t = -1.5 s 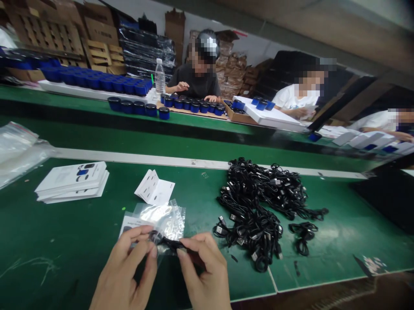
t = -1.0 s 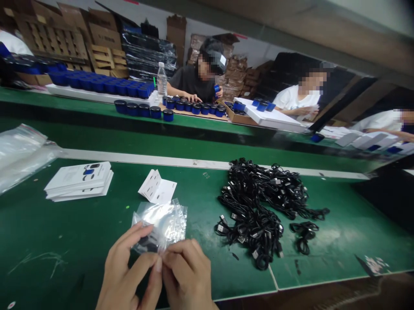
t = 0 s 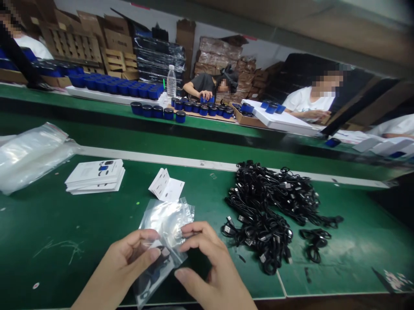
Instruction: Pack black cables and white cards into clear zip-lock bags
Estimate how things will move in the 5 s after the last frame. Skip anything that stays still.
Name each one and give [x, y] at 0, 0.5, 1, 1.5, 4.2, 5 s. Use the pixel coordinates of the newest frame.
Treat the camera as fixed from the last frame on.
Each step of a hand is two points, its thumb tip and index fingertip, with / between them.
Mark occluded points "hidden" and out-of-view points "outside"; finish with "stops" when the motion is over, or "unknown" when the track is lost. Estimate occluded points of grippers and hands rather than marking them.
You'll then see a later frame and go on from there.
clear zip-lock bag: [155, 269] [161, 261] [164, 256] [163, 260] hidden hidden
coiled black cable: [153, 270] [163, 264] [167, 261] [166, 263] hidden hidden
white printed card: [150, 275] [158, 267] [161, 262] [161, 265] hidden hidden
left hand: [161, 246]/[158, 240] [159, 238]/[157, 252] [157, 235]/[154, 246] [162, 239]/[164, 246] [149, 264]/[158, 248] [158, 242]/[163, 256]
right hand: [180, 270]/[176, 257] [183, 245]/[183, 249] [185, 243]/[184, 259] [183, 241]/[182, 253] [174, 222]/[172, 221] [160, 246]/[155, 238]

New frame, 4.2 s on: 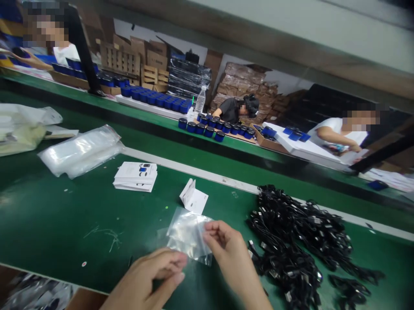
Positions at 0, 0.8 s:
left hand: [184, 268]/[190, 255] [196, 248]/[195, 263]
right hand: [205, 232]/[203, 231] [193, 253]/[189, 244]

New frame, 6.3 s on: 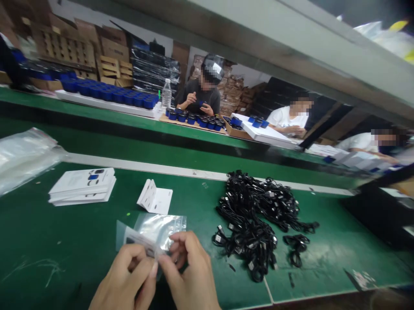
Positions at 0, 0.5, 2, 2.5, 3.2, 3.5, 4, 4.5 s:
clear zip-lock bag: [138, 241] [137, 245] [152, 257] [156, 263] [154, 276] [160, 268] [163, 269] [159, 272]
white printed card: [140, 242] [131, 243] [147, 259] [148, 267] [150, 281] [156, 273] [156, 276] [156, 279]
coiled black cable: hidden hidden [154, 264] [154, 280] [154, 279] [162, 270] [168, 268] [162, 276]
left hand: [150, 268]/[156, 269] [154, 257]/[153, 260] [162, 280]/[171, 281] [165, 289]/[168, 273] [158, 245]/[157, 262] [154, 243]/[151, 257] unknown
right hand: [167, 258]/[164, 245] [217, 240]/[204, 218] [170, 259]/[160, 265] [169, 271]/[158, 288] [178, 251]/[179, 265] [185, 246]/[182, 257] [156, 266]/[157, 262] [176, 248]/[171, 263]

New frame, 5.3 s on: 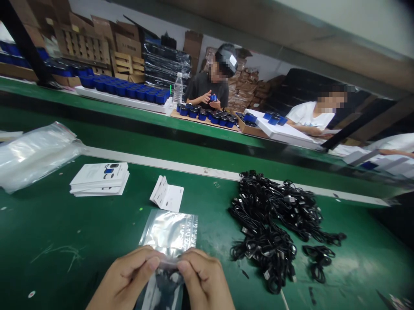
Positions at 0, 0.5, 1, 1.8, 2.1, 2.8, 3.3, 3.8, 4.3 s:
clear zip-lock bag: hidden [170, 234] [174, 243] [171, 281] [168, 259] [167, 246] [167, 248] [165, 248] [159, 243]
right hand: [176, 261]/[170, 290] [193, 230]/[193, 216] [196, 217]/[195, 226] [176, 252]/[176, 230] [189, 242]/[185, 234] [167, 265]/[169, 276] [174, 266]/[167, 279] [177, 268]/[173, 278] [168, 265]/[174, 273]

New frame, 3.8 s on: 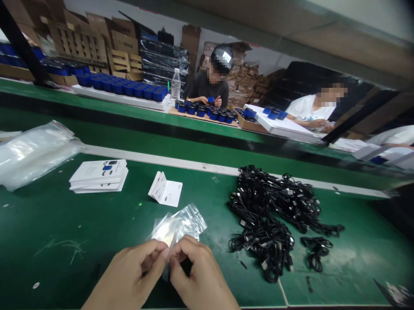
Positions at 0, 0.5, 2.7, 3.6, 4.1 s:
clear zip-lock bag: [164, 241] [158, 236] [139, 242] [132, 212] [150, 220]
left hand: [171, 249]/[166, 270] [169, 248]/[162, 272] [125, 250]/[113, 273] [121, 218]/[122, 240] [146, 235]/[145, 254]
right hand: [175, 259]/[172, 269] [167, 257]/[172, 264] [159, 180]/[160, 180] unknown

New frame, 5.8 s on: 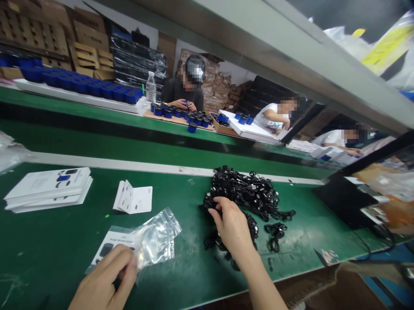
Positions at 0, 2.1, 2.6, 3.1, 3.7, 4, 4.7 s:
clear zip-lock bag: [118, 249] hidden hidden [137, 269] [130, 301] [138, 298] [139, 297]
white printed card: [113, 248] hidden hidden [130, 271] [128, 307] [139, 303] [138, 306]
coiled black cable: [210, 204] hidden hidden [131, 266] [125, 279] [129, 283] [130, 286]

